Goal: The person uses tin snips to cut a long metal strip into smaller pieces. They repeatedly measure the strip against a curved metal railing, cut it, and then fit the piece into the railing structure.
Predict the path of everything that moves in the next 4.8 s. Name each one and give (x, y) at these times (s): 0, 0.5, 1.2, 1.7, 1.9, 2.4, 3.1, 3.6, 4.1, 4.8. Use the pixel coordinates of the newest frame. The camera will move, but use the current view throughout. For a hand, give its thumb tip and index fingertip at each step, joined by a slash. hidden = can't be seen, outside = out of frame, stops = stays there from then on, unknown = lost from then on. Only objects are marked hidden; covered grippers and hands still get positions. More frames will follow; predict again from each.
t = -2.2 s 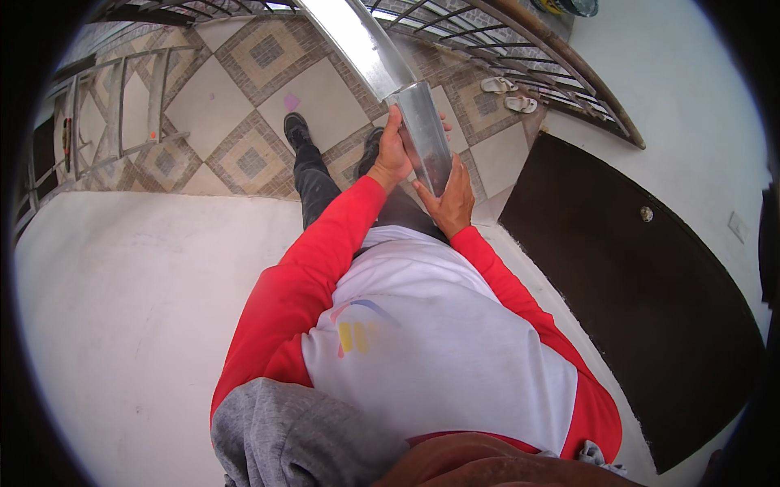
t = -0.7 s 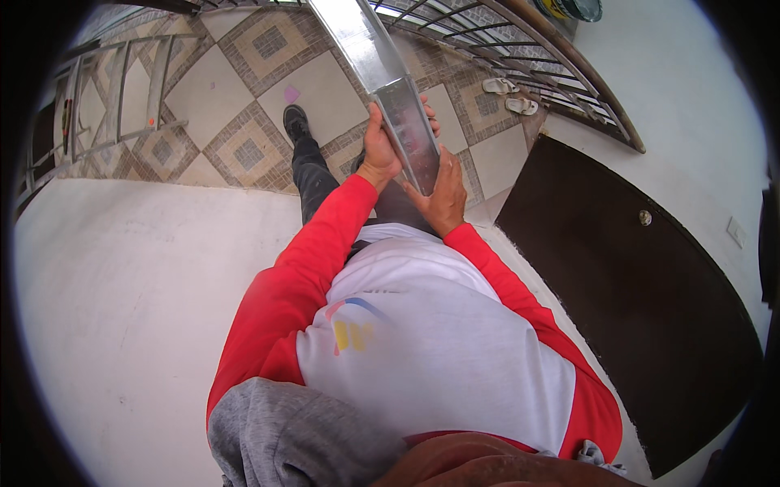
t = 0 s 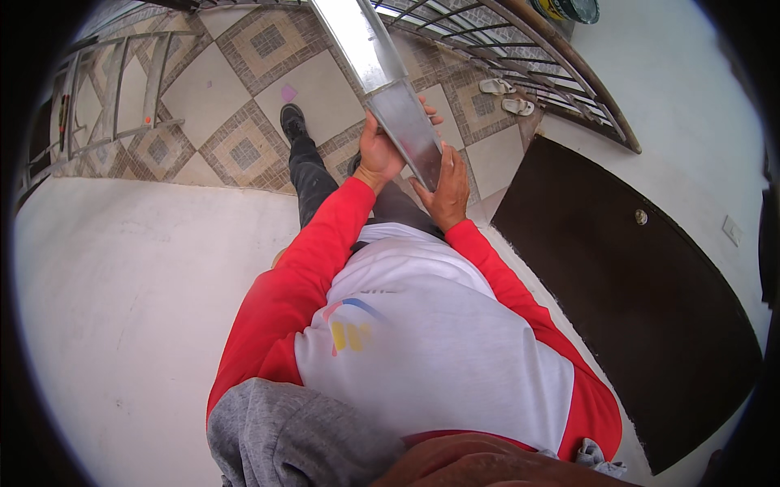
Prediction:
short metal channel piece: (407, 131) (408, 130) (427, 124) (437, 128) (431, 126) (425, 129) (417, 128) (414, 121) (407, 109) (399, 100)
left hand: (362, 109)/(420, 97) (366, 101)/(421, 94) (389, 92)/(436, 90) (401, 95)/(447, 95) (396, 94)/(439, 92) unknown
right hand: (413, 180)/(446, 142) (410, 180)/(443, 138) (421, 173)/(457, 135) (425, 173)/(464, 137) (424, 172)/(459, 135) (419, 177)/(454, 139) (414, 176)/(447, 138) (414, 169)/(447, 132) (404, 157)/(440, 115) (393, 159)/(436, 114)

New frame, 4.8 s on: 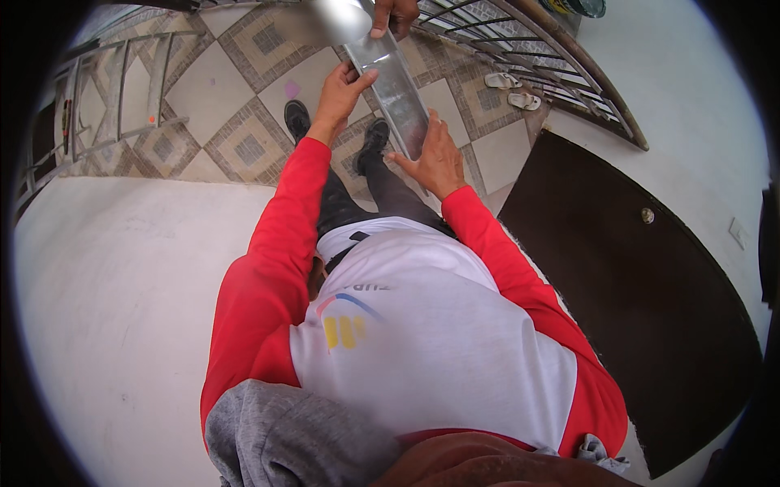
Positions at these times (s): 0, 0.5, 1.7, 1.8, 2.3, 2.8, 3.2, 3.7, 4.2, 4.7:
short metal channel piece: (397, 97) (400, 90) (402, 80) (400, 70) (414, 78) (414, 82) (407, 83) stops
left hand: (374, 70)/(368, 59) (378, 68)/(371, 63) outside (314, 0)/outside outside outside outside outside stops
right hand: (392, 157)/(436, 111) (401, 142)/(438, 102) (406, 140)/(442, 87) (404, 134)/(441, 80) (421, 135)/(459, 81) (482, 194)/(490, 177) (467, 232)/(464, 209) (424, 95)/(434, 55) (427, 89)/(430, 50) (420, 94)/(424, 53)

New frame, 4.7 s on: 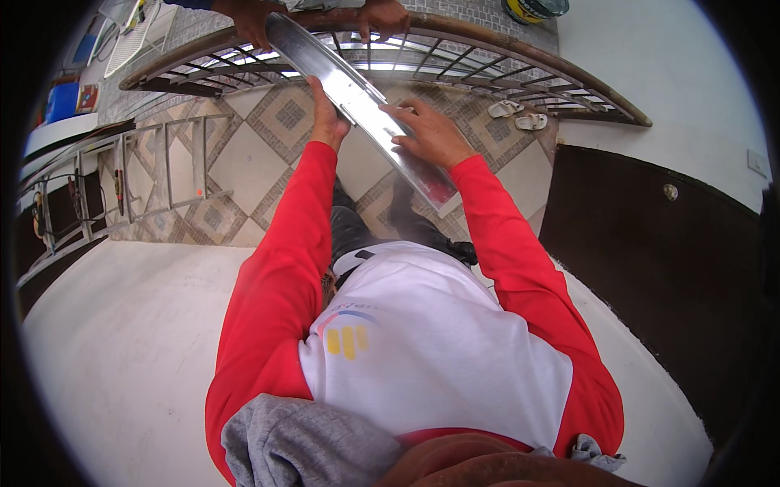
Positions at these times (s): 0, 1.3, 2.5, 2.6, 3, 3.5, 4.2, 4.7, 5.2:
short metal channel piece: (390, 136) (382, 125) (220, 179) (196, 189) (125, 254) (124, 276) (107, 269) (110, 281) (118, 292)
left hand: (305, 77)/(346, 69) (302, 77)/(337, 64) (225, 194)/(239, 167) (197, 203)/(209, 176) (119, 256)/(125, 241) (118, 276)/(124, 270) (101, 279)/(109, 261) (104, 300)/(103, 274) (112, 309)/(112, 285)
right hand: (396, 139)/(389, 106) (395, 176)/(416, 121) (247, 239)/(234, 161) (225, 244)/(207, 171) (186, 220)/(173, 196) (82, 189)/(76, 191) (73, 181)/(72, 186) (60, 180)/(60, 185) (65, 185)/(65, 186)

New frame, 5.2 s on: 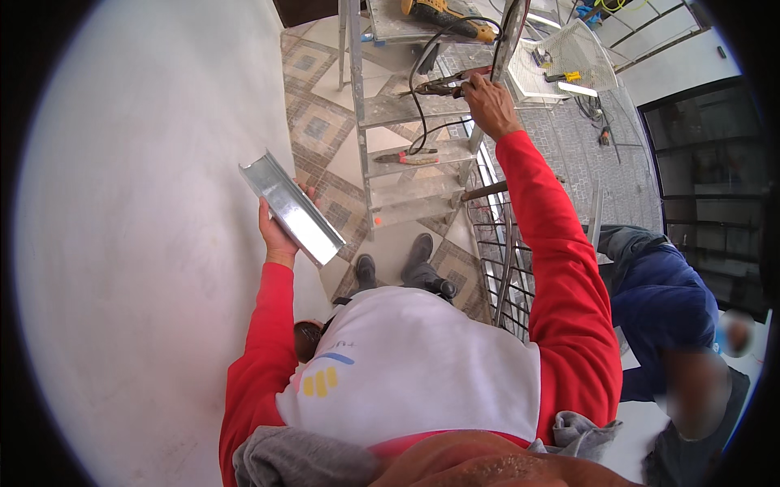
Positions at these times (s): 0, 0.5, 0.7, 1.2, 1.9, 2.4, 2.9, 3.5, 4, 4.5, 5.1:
short metal channel piece: (292, 209) (315, 206) (312, 213) (331, 198) (390, 246) (451, 324) (457, 335) (476, 326) (481, 304) (508, 273) (512, 283)
tin snips: (439, 88) (403, 78) (425, 75) (490, 164) (454, 338) (516, 350) (506, 339) (490, 323) (500, 323) (474, 356) (478, 351)
left hand: (260, 196)/(294, 180) (281, 190)/(317, 175) (279, 195)/(314, 182) (321, 187)/(345, 188) (409, 248)/(405, 231) (435, 338)/(463, 316) (460, 352)/(464, 328) (495, 342)/(512, 313) (482, 298)/(485, 283) (527, 272)/(517, 254) (532, 285)/(521, 257)
right hand: (469, 95)/(464, 89) (426, 88)/(426, 86) (429, 88)/(432, 91) (511, 190)/(515, 186) (440, 372)/(445, 347) (488, 366)/(497, 346) (473, 366)/(491, 337) (460, 350)/(464, 336) (479, 342)/(479, 333) (453, 382)/(470, 362) (457, 377)/(474, 355)

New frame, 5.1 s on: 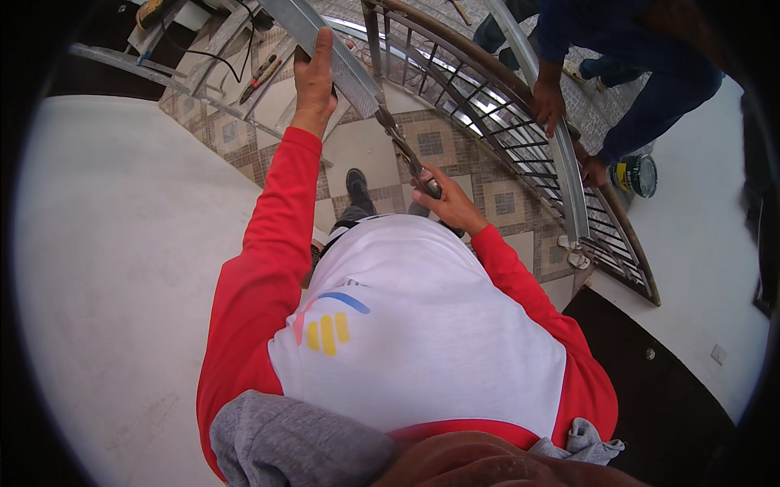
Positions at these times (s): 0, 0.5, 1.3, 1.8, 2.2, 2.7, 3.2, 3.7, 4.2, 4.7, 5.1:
tin snips: (406, 151) (404, 148) (404, 150) (402, 152) (402, 152) (396, 146) stops
left hand: (324, 34)/(327, 34) (323, 37)/(327, 34) (325, 39)/(336, 39) (334, 46)/(338, 45) (332, 48)/(338, 47) (328, 46)/(333, 42) (322, 48)/(330, 44) (319, 45)/(328, 44) (328, 47)/(332, 45) stops
right hand: (414, 196)/(418, 163) (413, 193)/(418, 164) (413, 194)/(420, 175) (410, 194)/(415, 177) (409, 194)/(417, 170) (403, 188)/(408, 159) (399, 187)/(408, 166) (397, 186)/(403, 153) (398, 184)/(405, 161) (394, 187)/(400, 157) (399, 180)/(406, 165)

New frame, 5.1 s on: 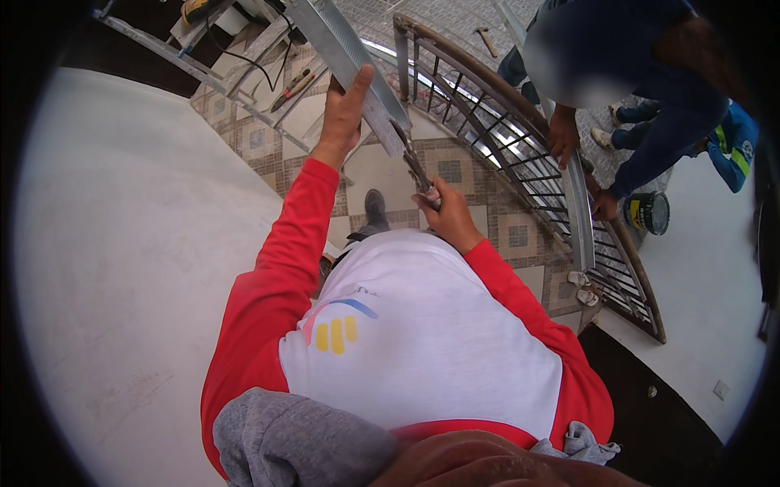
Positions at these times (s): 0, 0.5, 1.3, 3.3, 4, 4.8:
short metal channel piece: (355, 73) (348, 74) (330, 69) (391, 113) (384, 105) (343, 89)
tin snips: (416, 167) (414, 165) (402, 175) (410, 174) (412, 182) (432, 180)
left hand: (363, 67)/(363, 64) (347, 52)/(356, 55) (319, 42)/(342, 45) (410, 88)/(417, 104) (398, 79)/(407, 92) (308, 64)/(347, 58)
right hand: (417, 198)/(424, 184) (413, 202)/(419, 176) (415, 215)/(418, 190) (423, 208)/(424, 179) (427, 214)/(431, 192) (432, 221)/(442, 193)

